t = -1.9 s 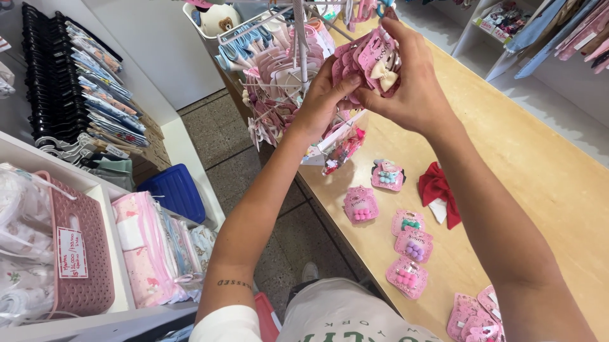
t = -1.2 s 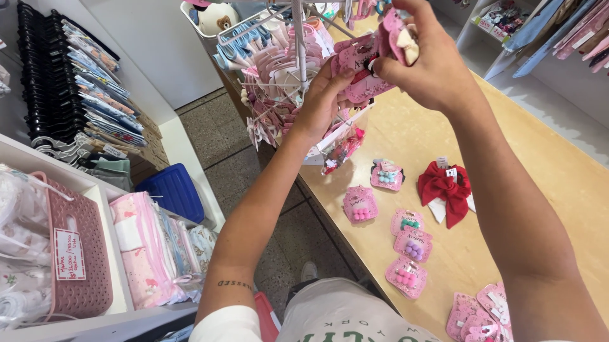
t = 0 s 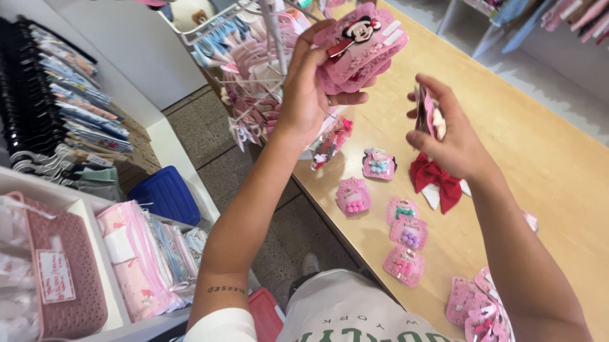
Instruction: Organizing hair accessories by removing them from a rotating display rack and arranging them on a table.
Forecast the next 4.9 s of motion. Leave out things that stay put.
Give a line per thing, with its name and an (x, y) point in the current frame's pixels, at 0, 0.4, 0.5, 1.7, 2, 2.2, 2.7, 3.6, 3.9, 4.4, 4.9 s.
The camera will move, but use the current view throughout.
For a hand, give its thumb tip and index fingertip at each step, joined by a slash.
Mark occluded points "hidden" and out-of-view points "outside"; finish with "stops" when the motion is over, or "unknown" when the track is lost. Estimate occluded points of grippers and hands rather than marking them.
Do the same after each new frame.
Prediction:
stack of pink cards with cream bow clips: (429, 114) (456, 211) (448, 228) (574, 281) (596, 275) (584, 270) (602, 269) (575, 258) stops
stack of pink cards with Minnie Mouse clip: (360, 48) (407, 187) (423, 216) hidden hidden hidden hidden hidden hidden hidden hidden
white wire rotating display rack: (271, 81) (271, 81) (271, 81) (271, 81) (271, 81) (271, 81) (271, 81) (271, 81) (305, 88) (293, 78) (285, 80)
left hand: (328, 52)/(336, 30) (399, 191)/(401, 173) (416, 217)/(419, 199) (528, 274)/(539, 273) (521, 288)/(528, 278) (508, 299)/(512, 296) (503, 310)/(512, 310) (402, 80)/(399, 72) (324, 55)/(326, 43) (251, 62)/(229, 49) (213, 46)/(203, 28)
right hand: (411, 135)/(419, 80) (427, 223)/(452, 183) (422, 238)/(451, 200) (528, 288)/(585, 257) (559, 285)/(606, 259) (550, 279)/(596, 253) (574, 270)/outside (580, 235)/(560, 228) (496, 211)/(493, 197) (423, 167)/(415, 168) (360, 40)/(365, 11)

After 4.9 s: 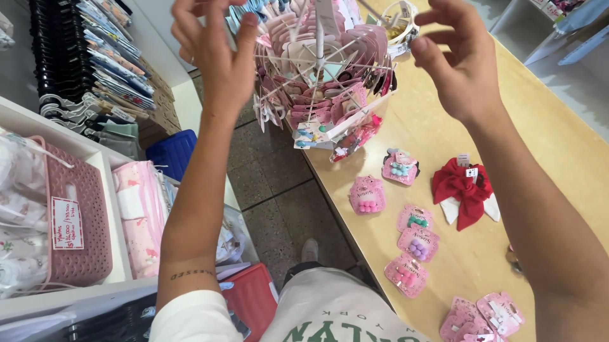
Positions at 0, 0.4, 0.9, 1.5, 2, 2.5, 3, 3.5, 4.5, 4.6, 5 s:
bunch of pastel and teal hair ties: hidden hidden (397, 13) (370, 34) (387, 42) (404, 45) (563, 169) (532, 212) (525, 204) (526, 208) (534, 216)
left hand: (251, 24)/(243, 0) (299, 86)/(290, 73) (260, 28)/(265, 22) (239, 27)/(237, 2) (239, 29)/(235, 3) (243, 30)/(235, 2) (237, 39)/(228, 21) (328, 197)/(331, 197) (453, 215)/(462, 207) (444, 201)/(450, 194) (410, 186)/(419, 174)
right hand: (416, 41)/(429, 8) (337, 76)/(330, 36) (373, 97)/(372, 92) (354, 44)/(351, 5) (372, 43)/(370, 20) (392, 20)/(400, 33) (542, 163)/(548, 144) (529, 207)/(529, 206) (520, 199)/(548, 192) (530, 202)/(560, 196) (522, 252)/(545, 239)

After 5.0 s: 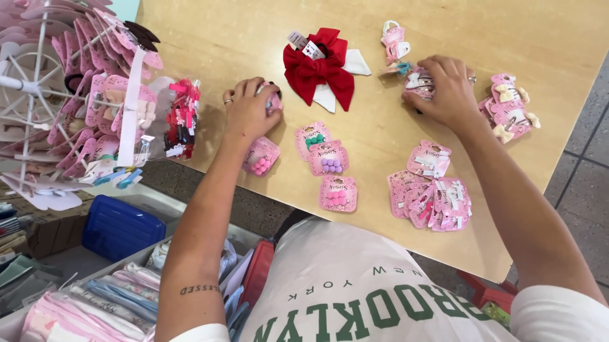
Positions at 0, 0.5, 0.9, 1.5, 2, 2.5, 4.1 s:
pink card with white flower clips: (453, 199) (453, 199) (453, 199) (453, 199) (447, 196) (449, 193) outside
left hand: (278, 112)/(278, 91) (298, 113)/(297, 94) (323, 157)/(325, 149) (311, 208)/(319, 219) (402, 212)/(413, 191) (420, 217)/(429, 196) outside
right hand: (405, 95)/(418, 65) (401, 81)/(407, 58) (394, 50)/(388, 28) (489, 116)/(490, 105) (437, 219)/(461, 188) (459, 205)/(465, 199) (321, 230)/(317, 221)

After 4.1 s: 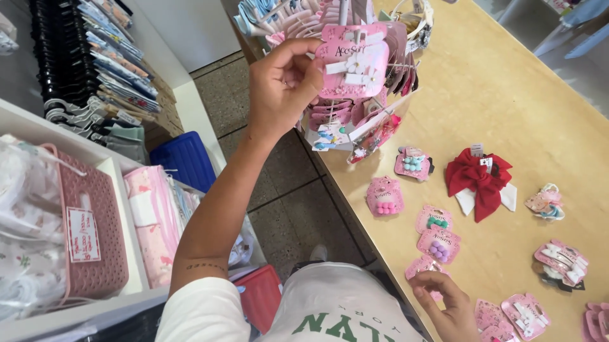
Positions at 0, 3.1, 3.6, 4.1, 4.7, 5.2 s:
pink card with white flower clips: (350, 62) (354, 46) hidden hidden hidden hidden
left hand: (321, 66)/(322, 48) (355, 19)/(345, 29) unknown
right hand: (417, 289)/(416, 279) (465, 315)/(461, 307) (479, 320)/(475, 311) outside outside outside

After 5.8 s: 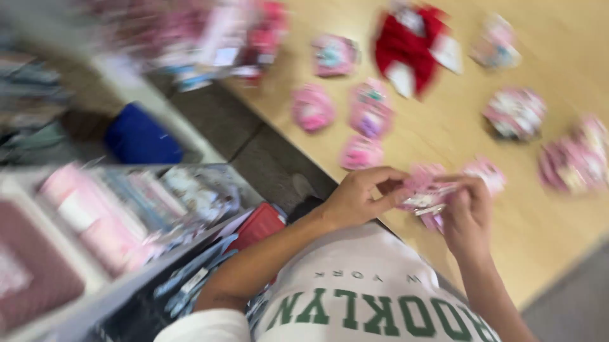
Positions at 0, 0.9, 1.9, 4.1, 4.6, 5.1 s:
pink card with white flower clips: (425, 193) (40, 2) hidden hidden hidden hidden
left hand: (404, 192)/(406, 178) outside (182, 88)/(163, 86) unknown
right hand: (459, 190)/(449, 193) (388, 188)/(380, 189) (466, 183)/(480, 168) (391, 209)/(388, 195) (394, 208)/(391, 194) (415, 204)/(412, 189)

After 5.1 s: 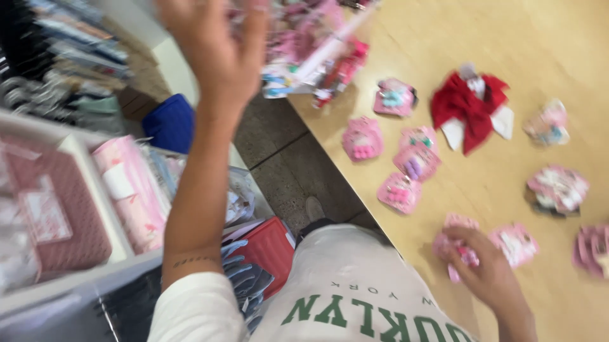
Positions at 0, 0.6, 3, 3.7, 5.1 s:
pink card with hot pink clips: hidden (470, 267) outside hidden hidden
pink card with hot pink clips: (466, 246) (466, 246) (466, 246) (467, 241) (432, 246)
left hand: (257, 7)/outside (448, 255)/(450, 247) outside (425, 245)/(437, 229) (421, 252)/(424, 235)
right hand: (451, 250)/(448, 235) (451, 283)/(485, 255) (453, 242)/(474, 224) (456, 240)/(475, 224) (437, 249)/(449, 240)

